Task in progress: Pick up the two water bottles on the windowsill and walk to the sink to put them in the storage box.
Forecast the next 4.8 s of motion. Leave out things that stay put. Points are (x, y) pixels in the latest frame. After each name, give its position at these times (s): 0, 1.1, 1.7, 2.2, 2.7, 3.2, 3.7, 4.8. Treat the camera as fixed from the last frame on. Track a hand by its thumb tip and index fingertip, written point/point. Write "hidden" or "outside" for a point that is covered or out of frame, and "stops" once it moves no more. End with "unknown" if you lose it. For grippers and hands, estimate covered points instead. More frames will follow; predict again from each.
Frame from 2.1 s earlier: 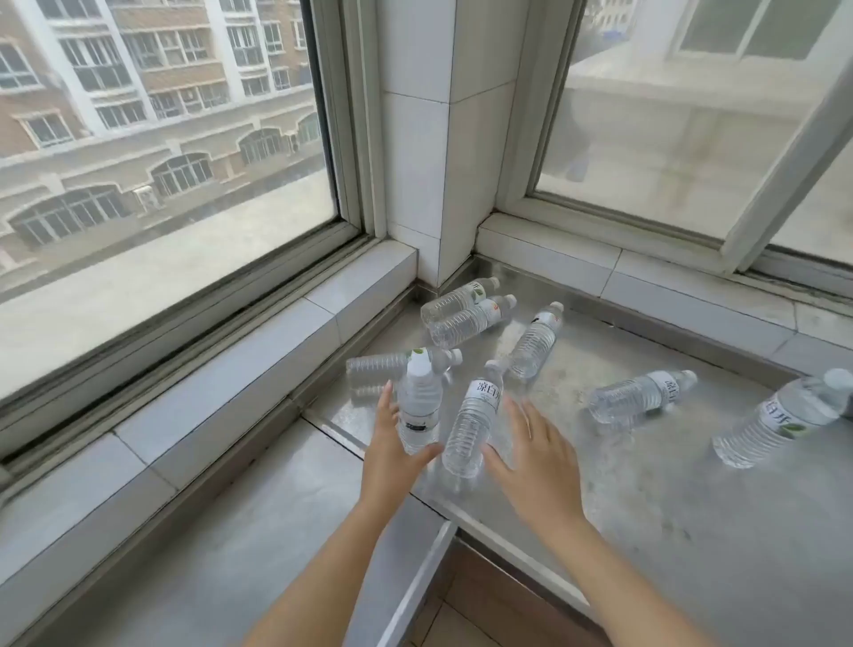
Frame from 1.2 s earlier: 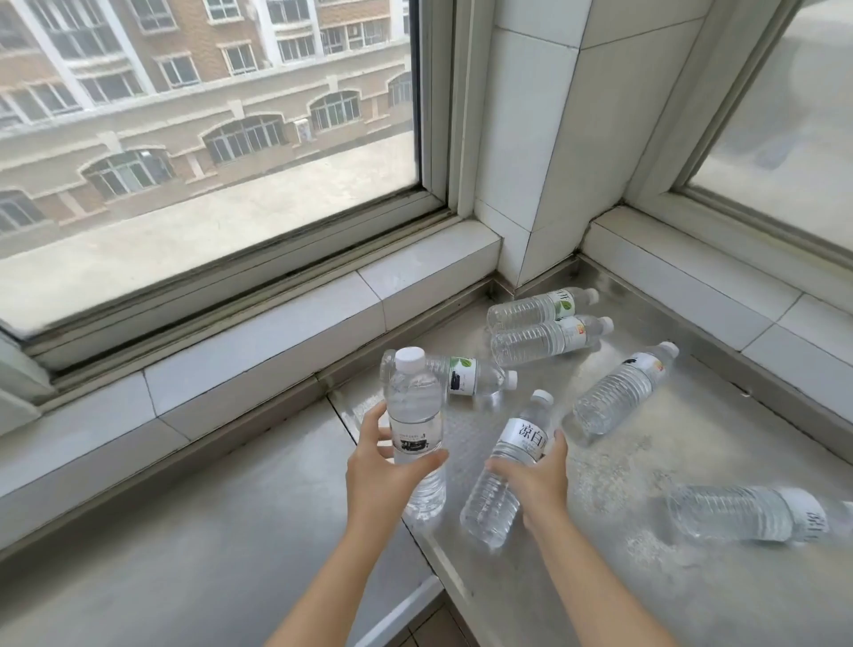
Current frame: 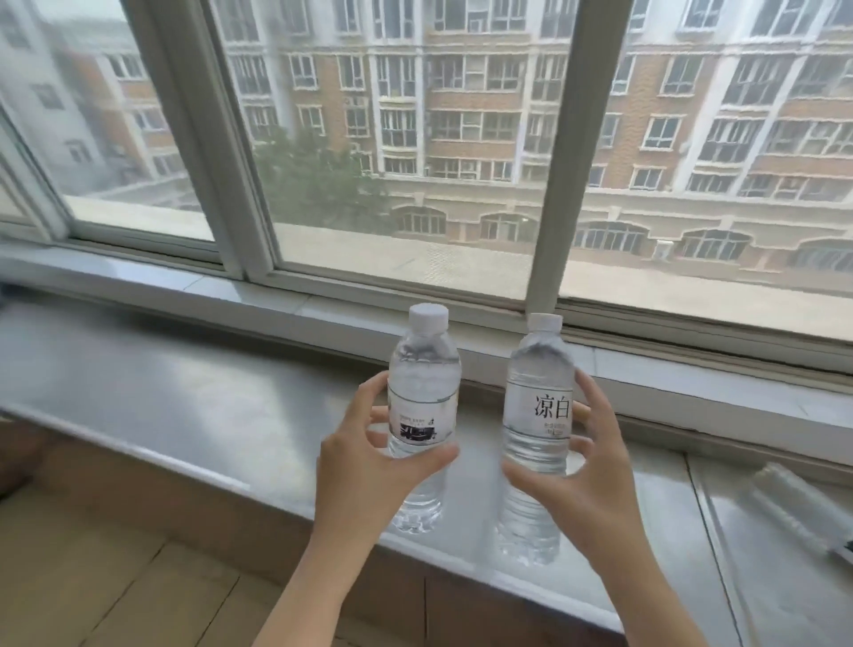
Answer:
water bottle with Chinese-lettered white label: (537, 438) outside hidden hidden hidden hidden hidden hidden
right hand: (501, 475)/(570, 372) outside unknown

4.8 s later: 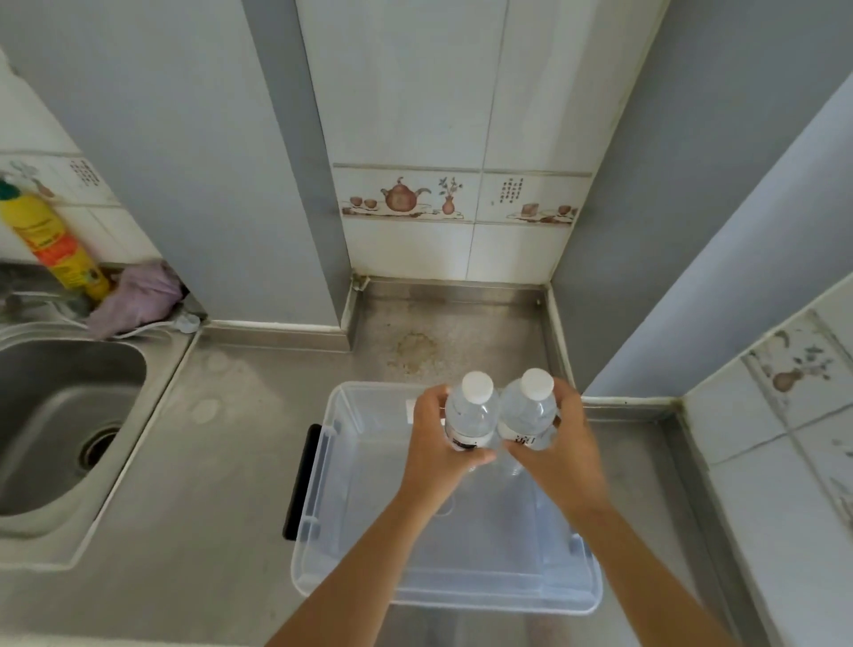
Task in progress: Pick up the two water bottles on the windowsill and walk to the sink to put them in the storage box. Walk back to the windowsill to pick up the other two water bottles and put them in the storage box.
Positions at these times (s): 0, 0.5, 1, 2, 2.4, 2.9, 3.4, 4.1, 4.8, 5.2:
water bottle with black-marked white label: (469, 423) (464, 430) (480, 458) hidden hidden hidden hidden hidden hidden hidden
left hand: (499, 457)/(457, 398) (483, 451)/(443, 388) (613, 582)/(615, 512) unknown
right hand: (496, 441)/(536, 383) (533, 454)/(569, 401) outside/(808, 641) unknown

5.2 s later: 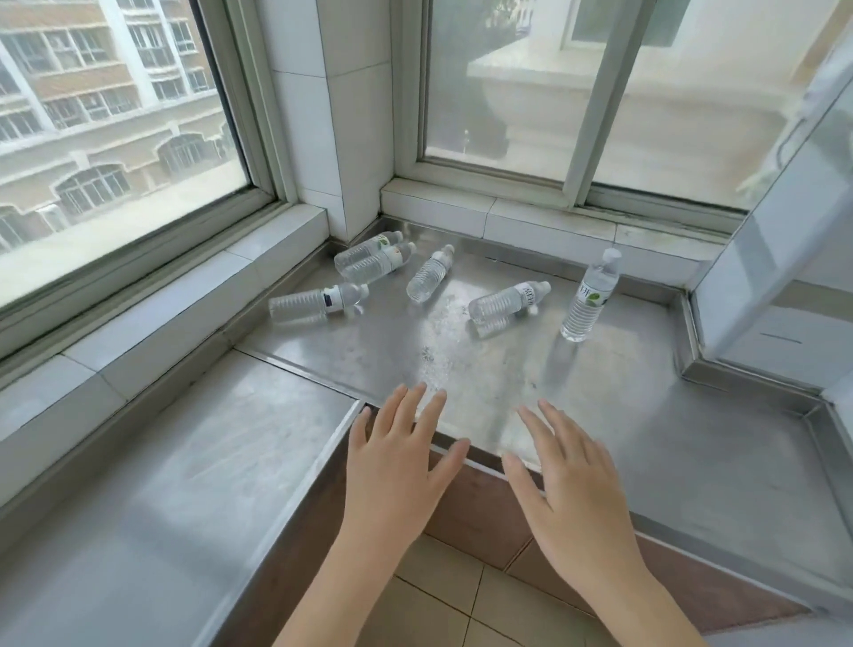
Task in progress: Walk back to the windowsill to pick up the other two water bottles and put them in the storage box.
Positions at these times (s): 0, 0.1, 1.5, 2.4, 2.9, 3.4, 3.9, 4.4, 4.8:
water bottle with Chinese-lettered white label: (508, 302) (508, 302) (520, 297) (554, 254) (593, 241) (636, 237) (752, 364) hidden hidden
water bottle with green leaf label: (590, 296) (590, 296) (593, 304) (626, 286) (656, 272) (708, 298) (852, 513) hidden hidden
left hand: (466, 438)/(443, 392) (477, 399)/(456, 370) (527, 304)/(518, 282) (571, 263)/(549, 232) (614, 258)/(584, 212) (653, 270)/(638, 204) (759, 418)/(793, 315) unknown
right hand: (513, 451)/(518, 406) (520, 412)/(527, 377) (578, 309)/(610, 290) (604, 280)/(637, 273) (641, 263)/(685, 244) (678, 283)/(755, 263) (789, 481)/outside unknown

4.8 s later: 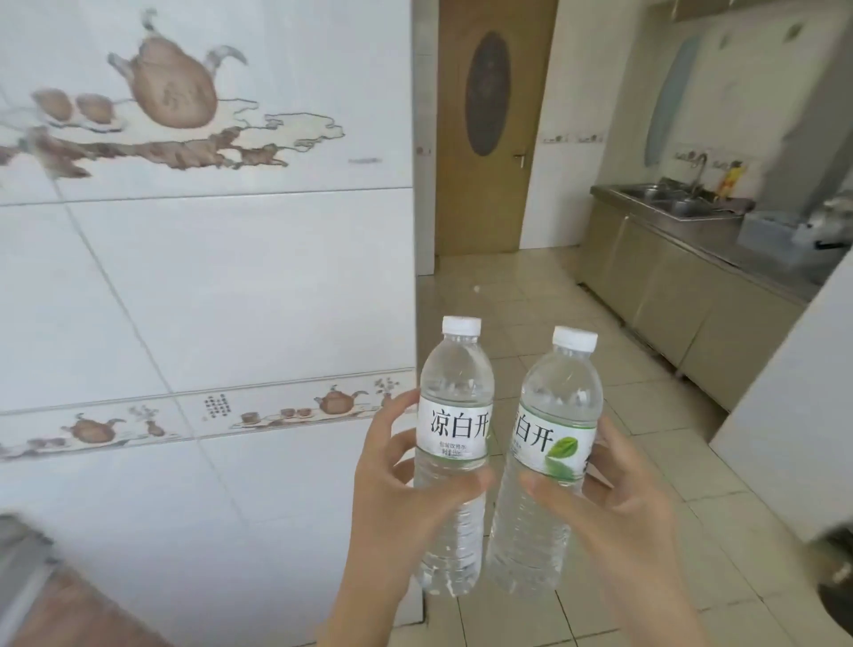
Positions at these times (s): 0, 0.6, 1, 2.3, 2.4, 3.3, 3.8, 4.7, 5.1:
water bottle with Chinese-lettered white label: (452, 456) (633, 321) (649, 257) (702, 178) (706, 178) (800, 176) (826, 204) (815, 217) (814, 218)
water bottle with green leaf label: (546, 462) (696, 361) (701, 288) (731, 200) (736, 198) (821, 198) (845, 214) (829, 232) (829, 230)
left hand: (492, 494)/(428, 396) (654, 346)/(627, 292) (666, 272)/(643, 237) (709, 185)/(700, 170) (713, 185)/(705, 170) (802, 186)/(801, 169) (824, 210)/(827, 202) (814, 226)/(819, 210) (834, 209)/(842, 202)
right hand: (521, 491)/(564, 405) (672, 362)/(730, 323) (686, 280)/(732, 259) (718, 196)/(748, 181) (724, 195)/(753, 180) (805, 196)/(835, 182) (821, 214)/(851, 197) (813, 227)/(838, 216) (824, 215)/(845, 216)

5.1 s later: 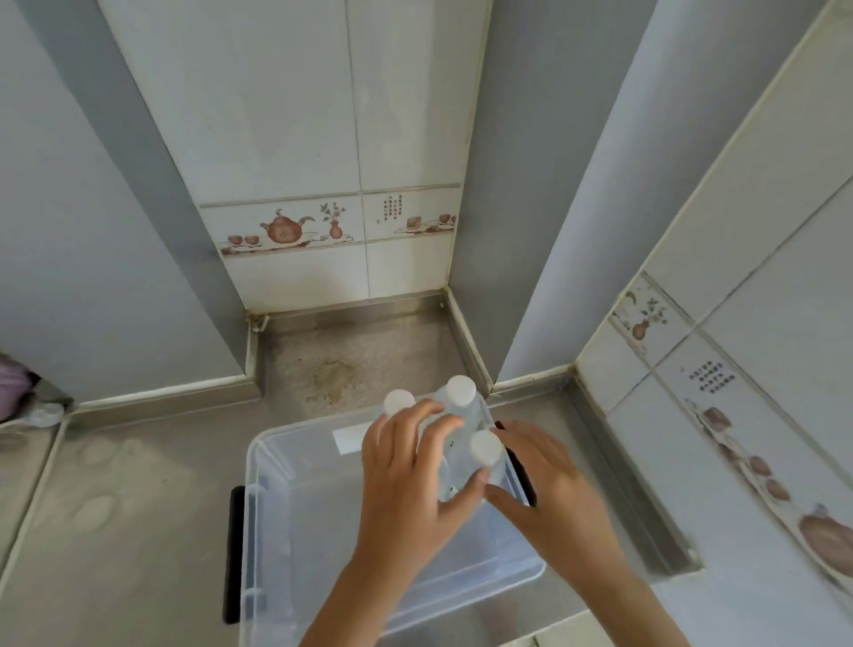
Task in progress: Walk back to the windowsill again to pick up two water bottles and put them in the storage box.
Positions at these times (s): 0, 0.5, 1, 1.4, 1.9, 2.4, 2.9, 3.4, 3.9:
left hand: (485, 467)/(459, 420) (639, 560)/(629, 507) outside unknown
right hand: (475, 491)/(490, 437) (729, 614)/(727, 547) outside unknown

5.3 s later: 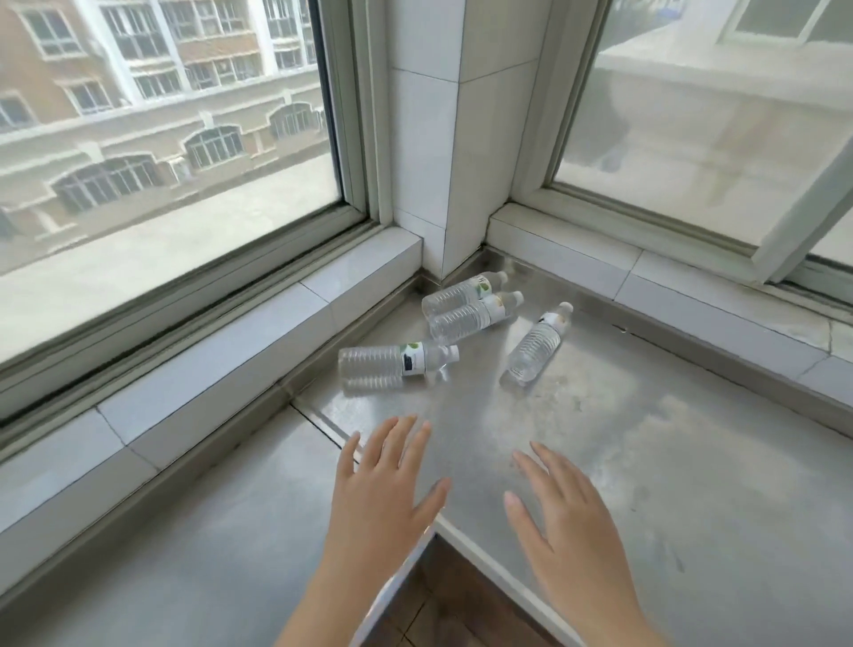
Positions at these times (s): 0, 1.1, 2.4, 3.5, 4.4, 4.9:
water bottle with black-marked leaf label: (396, 362) (451, 331) (257, 481) hidden hidden hidden
water bottle with orange and black marked label: (538, 344) (540, 341) (405, 413) hidden hidden hidden
left hand: (443, 480)/(420, 440) (458, 363)/(438, 334) (302, 488)/(246, 465) unknown
right hand: (510, 491)/(514, 443) (524, 327)/(554, 325) (398, 440)/(410, 358) unknown

